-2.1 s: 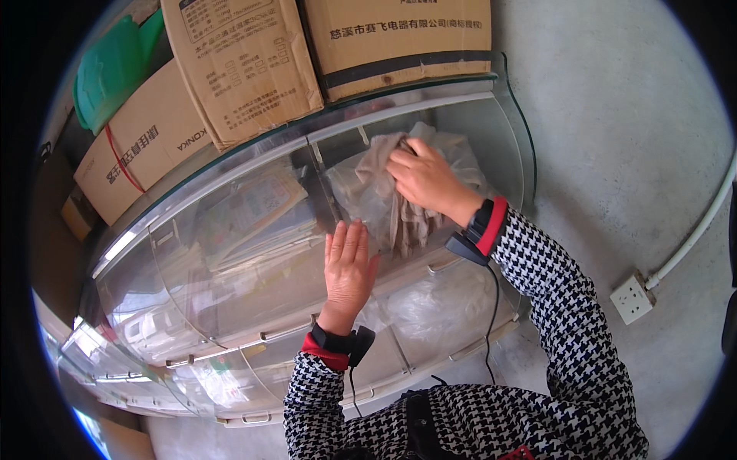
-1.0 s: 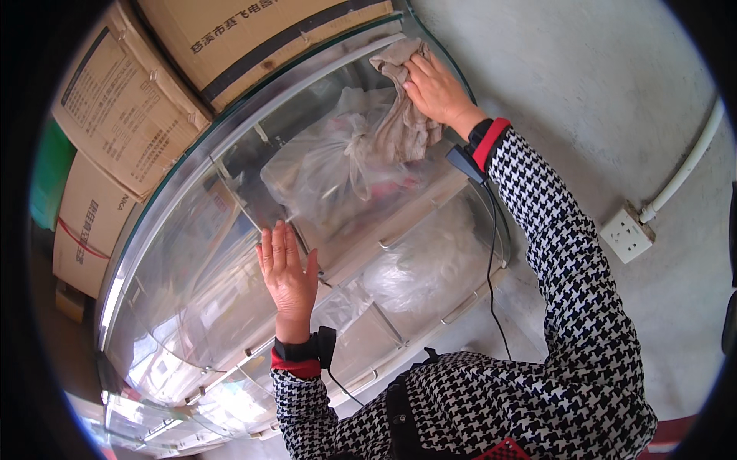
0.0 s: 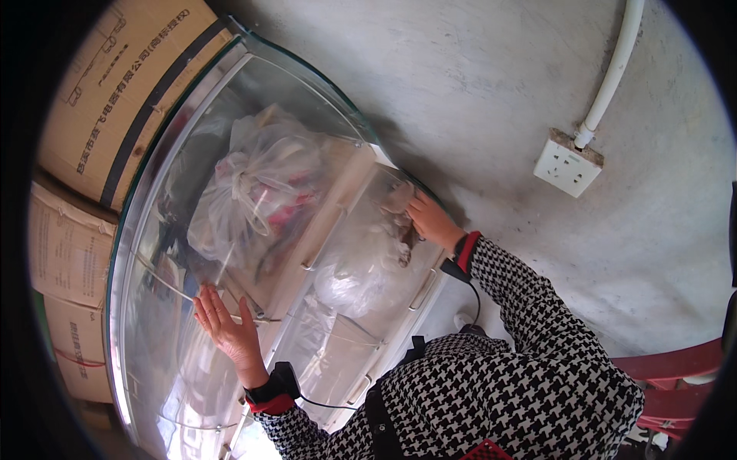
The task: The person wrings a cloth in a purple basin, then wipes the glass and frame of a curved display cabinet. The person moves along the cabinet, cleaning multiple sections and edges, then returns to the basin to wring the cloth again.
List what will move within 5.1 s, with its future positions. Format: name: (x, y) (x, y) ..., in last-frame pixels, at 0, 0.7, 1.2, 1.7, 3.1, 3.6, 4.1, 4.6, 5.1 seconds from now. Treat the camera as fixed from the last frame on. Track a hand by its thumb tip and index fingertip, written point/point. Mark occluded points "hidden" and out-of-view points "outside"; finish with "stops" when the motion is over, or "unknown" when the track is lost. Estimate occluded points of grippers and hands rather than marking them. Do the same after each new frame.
grey-brown cleaning cloth: (395, 221) (402, 168) (453, 228) (391, 189) (361, 273) (426, 225) (414, 275) (403, 313) (329, 292)
left hand: (237, 300)/(210, 286) (235, 302)/(209, 288) (240, 301)/(212, 287) (243, 300)/(215, 286) (242, 297)/(215, 284) (240, 298)/(213, 285) (243, 299)/(218, 285) (393, 343)/(391, 346) (327, 304)/(308, 297)
right hand: (414, 219)/(409, 210) (411, 179)/(414, 155) (452, 228)/(458, 217) (400, 209)/(400, 181) (367, 309)/(353, 305) (432, 221)/(431, 211) (418, 269)/(420, 262) (398, 310)/(404, 306) (332, 288)/(323, 275)

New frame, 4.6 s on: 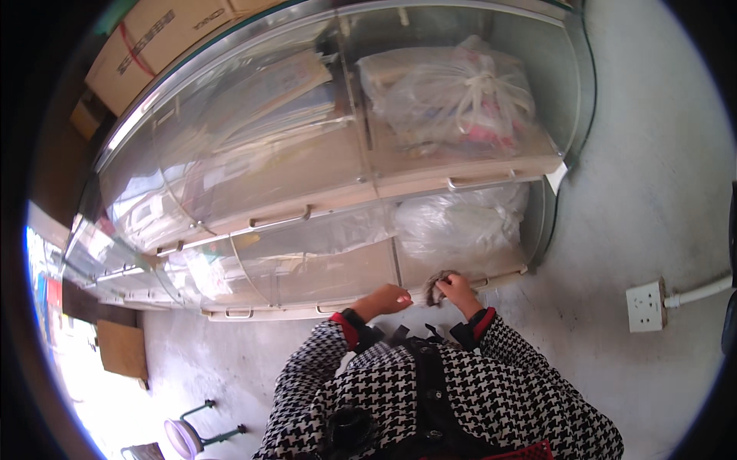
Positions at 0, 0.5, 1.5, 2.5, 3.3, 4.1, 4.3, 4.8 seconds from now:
grey-brown cleaning cloth: (436, 286) (425, 217) (350, 227) (368, 234) (357, 271) (329, 309) (356, 308) (268, 298)
left hand: (411, 300)/(405, 301) (416, 224)/(406, 203) (324, 243)/(320, 225) (376, 259)/(371, 241) (374, 266)/(361, 249) (353, 283)/(338, 292) (376, 282)/(356, 287) (301, 277)/(284, 279)
right hand: (437, 281)/(442, 282) (431, 217)/(431, 201) (491, 175)/(489, 170) (493, 168)/(493, 168) (311, 226)/(294, 219) (298, 232)/(287, 223) stops

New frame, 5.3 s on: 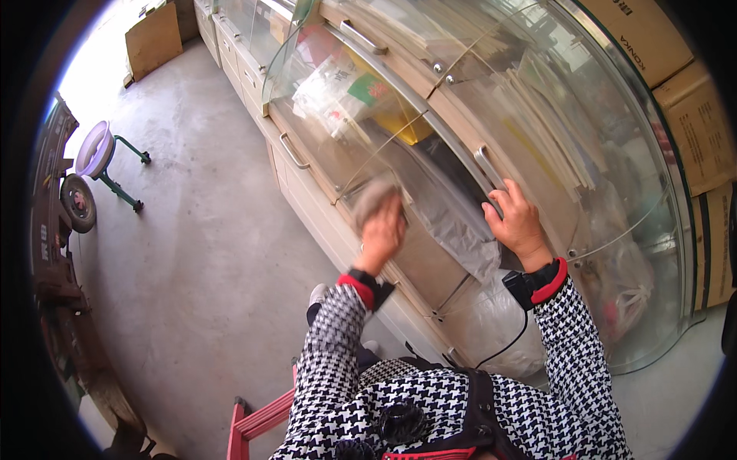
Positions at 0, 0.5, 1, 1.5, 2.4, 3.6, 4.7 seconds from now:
grey-brown cleaning cloth: (375, 200) (382, 274) (390, 308) (380, 291) (407, 324) (426, 356) (466, 390)
left hand: (399, 219)/(395, 195) (410, 277)/(396, 259) (411, 322)/(415, 317) (394, 306)/(399, 301) (401, 313)/(403, 311) (428, 292)/(419, 293) (431, 283)/(417, 285)
right hand: (488, 206)/(494, 196) (485, 202)/(492, 195) (490, 200)/(496, 192) (494, 203)/(499, 190) (404, 326)/(401, 322) (420, 367)/(424, 360) (472, 395)/(469, 396)

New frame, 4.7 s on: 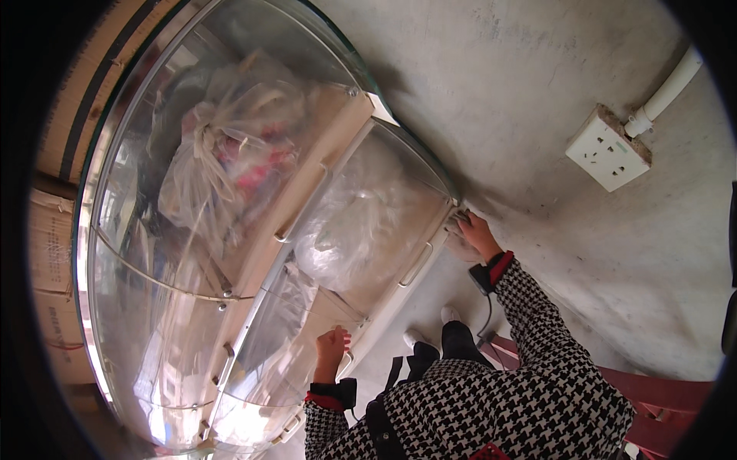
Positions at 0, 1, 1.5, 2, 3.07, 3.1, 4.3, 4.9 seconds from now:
grey-brown cleaning cloth: (456, 225) (401, 294) (372, 329) (376, 379) (353, 353) (352, 354) (351, 351) (324, 391)
left hand: (339, 326)/(347, 333) (337, 343)/(343, 346) (344, 389)/(349, 389) (370, 376)/(377, 374) (332, 381)/(337, 377) (333, 381)/(335, 377) (346, 384)/(337, 377) (338, 397)/(328, 390)
right hand: (462, 219)/(464, 217) (399, 299)/(402, 291) (373, 328)/(375, 320) (382, 379)/(378, 371) (374, 318)/(375, 312) (373, 318)/(374, 312) (371, 363)/(361, 344) (346, 386)/(331, 382)

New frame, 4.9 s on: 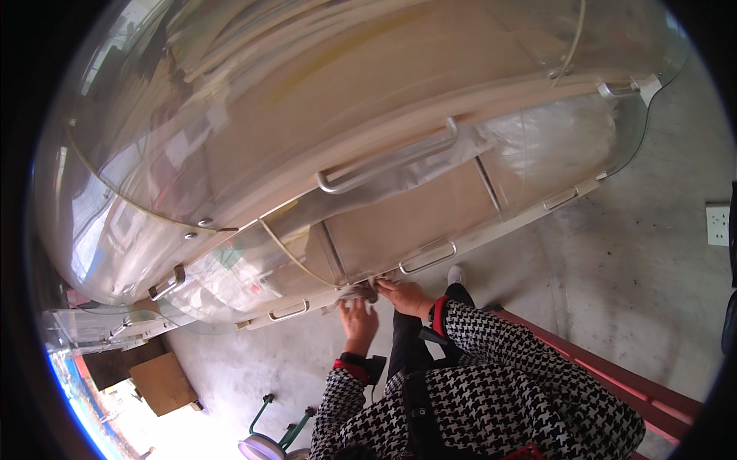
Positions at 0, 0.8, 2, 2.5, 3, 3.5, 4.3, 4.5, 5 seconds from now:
grey-brown cleaning cloth: (358, 293) (499, 232) (357, 291) (498, 231) (544, 207) (466, 247) (311, 301) (307, 304) (282, 313)
left hand: (372, 307)/(362, 294) (499, 262)/(496, 238) (374, 312)/(356, 296) (492, 267)/(488, 244) (517, 244)/(521, 225) (450, 279)/(447, 261) (306, 323)/(302, 313) (306, 324)/(299, 314) (284, 336)/(279, 325)
right hand: (392, 299)/(377, 285) (519, 245)/(513, 226) (382, 303)/(369, 291) (511, 247)/(505, 227) (550, 211)/(558, 195) (467, 262)/(474, 236) (326, 325)/(320, 304) (310, 322)/(308, 305) (284, 328)/(286, 307)

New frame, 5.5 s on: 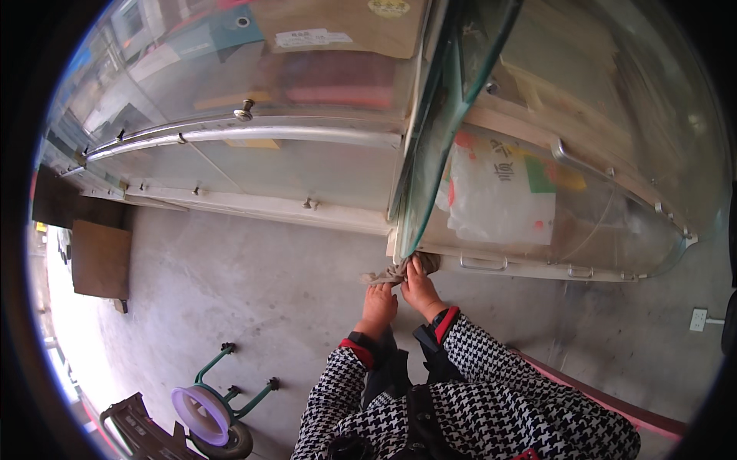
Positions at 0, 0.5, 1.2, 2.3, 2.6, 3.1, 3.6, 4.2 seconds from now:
grey-brown cleaning cloth: (402, 270) (406, 291) (401, 264) (424, 217) (405, 277) (448, 127) (410, 294) (436, 241)
left hand: (395, 296)/(393, 286) (402, 309)/(397, 308) (392, 261)/(388, 250) (415, 221)/(417, 203) (398, 262)/(399, 255) (444, 143)/(429, 113) (405, 273)/(404, 265) (408, 180)/(404, 150)
right hand: (404, 280)/(407, 260) (404, 296)/(404, 295) (413, 266)/(412, 260) (417, 271)/(408, 267) (408, 295)/(407, 300) (459, 208)/(454, 203) (418, 274)/(419, 276) (473, 255)/(457, 252)

